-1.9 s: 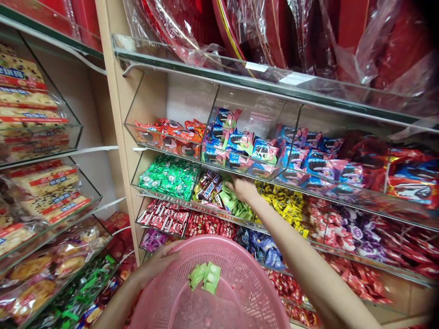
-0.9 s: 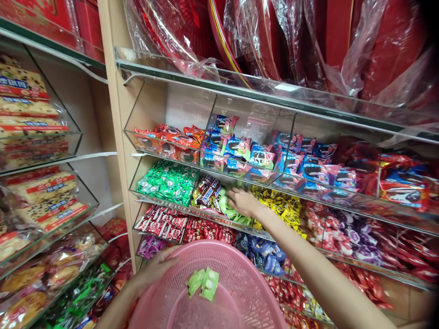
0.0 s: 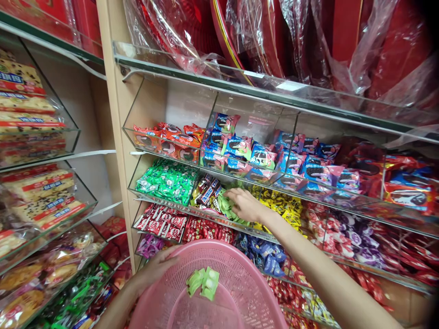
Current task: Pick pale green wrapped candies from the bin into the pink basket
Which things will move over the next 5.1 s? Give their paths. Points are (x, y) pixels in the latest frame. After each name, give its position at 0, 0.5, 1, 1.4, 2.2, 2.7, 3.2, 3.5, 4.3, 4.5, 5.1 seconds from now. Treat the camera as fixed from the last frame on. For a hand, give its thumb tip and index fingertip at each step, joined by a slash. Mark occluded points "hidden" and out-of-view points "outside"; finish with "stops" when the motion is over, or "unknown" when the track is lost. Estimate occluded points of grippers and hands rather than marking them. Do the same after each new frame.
pink plastic basket: (209, 292) (209, 290) (209, 290) (209, 288) (208, 289) (210, 290) (209, 294) (209, 298) (208, 311) (207, 310) (209, 296)
pale green wrapped candy: hidden hidden hidden hidden hidden hidden (228, 200) (229, 197) (208, 276) (206, 278) (205, 283)
right hand: (233, 207)/(223, 197) (227, 209)/(222, 201) (230, 195)/(222, 187) (239, 210)/(227, 205) (237, 216)/(231, 211) (229, 205)/(228, 198) (229, 207)/(226, 196) (229, 203)/(227, 192) (217, 278)/(210, 277) (216, 274)/(206, 273) (215, 277)/(205, 274)

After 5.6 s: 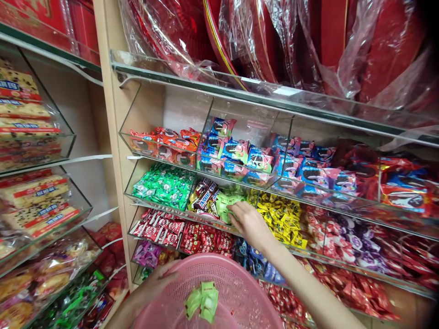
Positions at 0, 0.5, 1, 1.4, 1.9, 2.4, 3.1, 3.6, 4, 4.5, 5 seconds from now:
pink plastic basket: (208, 300) (205, 299) (204, 298) (204, 294) (203, 287) (204, 287) (206, 286) (205, 295) (207, 301) (208, 322) (207, 328)
pale green wrapped candy: hidden hidden hidden hidden hidden hidden (221, 206) (221, 205) (222, 197) (233, 218) (198, 289)
right hand: (230, 215)/(227, 214) (222, 200)/(221, 190) (225, 194)/(224, 187) (230, 196)/(224, 187) (230, 203)/(219, 197) (228, 204)/(223, 198) (221, 212)/(226, 208) (225, 213)/(226, 208) (224, 202)/(230, 200) (231, 226)/(234, 224) (201, 297)/(197, 288)

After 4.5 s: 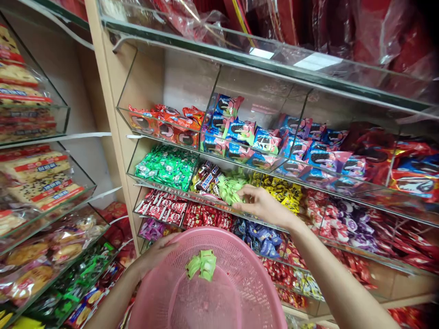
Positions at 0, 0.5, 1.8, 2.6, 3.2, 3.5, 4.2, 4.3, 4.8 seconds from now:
pink plastic basket: (209, 286) (208, 291) hidden (205, 278) (206, 278) (205, 279) (204, 278) (204, 278) (204, 275)
pale green wrapped candy: (235, 198) (199, 260) hidden hidden hidden hidden hidden hidden hidden
right hand: (233, 205)/(235, 204) (202, 266)/(199, 259) (216, 216)/(214, 216) (239, 181)/(232, 178) (231, 184)/(236, 187) (224, 192)/(233, 193) (223, 196)/(231, 194) (223, 197)/(230, 193) (223, 194)/(226, 188)

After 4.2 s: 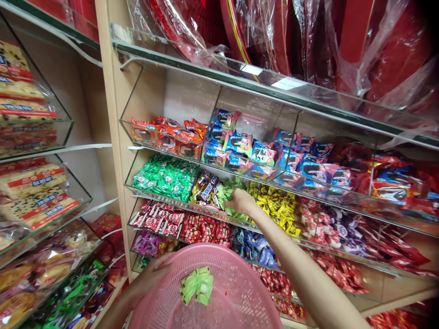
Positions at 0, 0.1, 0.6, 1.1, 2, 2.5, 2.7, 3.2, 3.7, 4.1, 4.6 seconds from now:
pink plastic basket: (205, 294) (205, 293) (206, 290) (204, 288) (207, 301) (205, 313) (207, 316) (210, 319) stops
pale green wrapped candy: hidden hidden (221, 195) (221, 195) (227, 195) (209, 271) (203, 278) hidden hidden hidden hidden
left hand: (174, 264)/(180, 253) (174, 264)/(179, 253) (175, 262)/(182, 251) (175, 263)/(184, 251) (175, 262)/(178, 251) (179, 265)/(182, 253) (182, 266)/(183, 255) (185, 267)/(188, 256) stops
right hand: (223, 206)/(230, 204) (223, 207)/(230, 203) (223, 204)/(226, 198) (220, 207)/(231, 200) (227, 200)/(242, 204) (212, 280)/(213, 279) (206, 305)/(203, 300) (202, 304)/(198, 305) (203, 306)/(198, 298) (203, 299)/(196, 288) (212, 314)/(213, 294)

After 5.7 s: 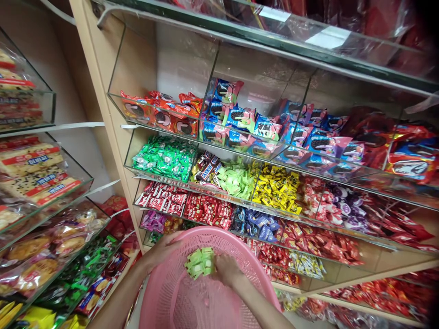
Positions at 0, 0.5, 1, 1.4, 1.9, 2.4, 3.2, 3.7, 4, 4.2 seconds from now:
pink plastic basket: (210, 284) (212, 276) (209, 272) (209, 269) (210, 267) stops
right hand: (215, 277)/(216, 266) (236, 191)/(233, 193) (249, 176)/(243, 177) (249, 175)/(239, 176) (248, 175)/(238, 177) (248, 176)/(242, 179) (248, 174)/(245, 174) (235, 184)/(236, 181) (235, 184)/(230, 173) (232, 184)/(228, 175)

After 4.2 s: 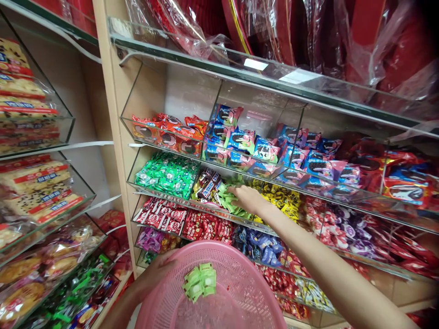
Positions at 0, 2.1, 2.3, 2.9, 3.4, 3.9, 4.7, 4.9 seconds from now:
pink plastic basket: (210, 292) (212, 311) (211, 311) (212, 311) (209, 308) (209, 305) stops
pale green wrapped candy: (229, 196) hidden (214, 287) (215, 292) hidden hidden hidden hidden

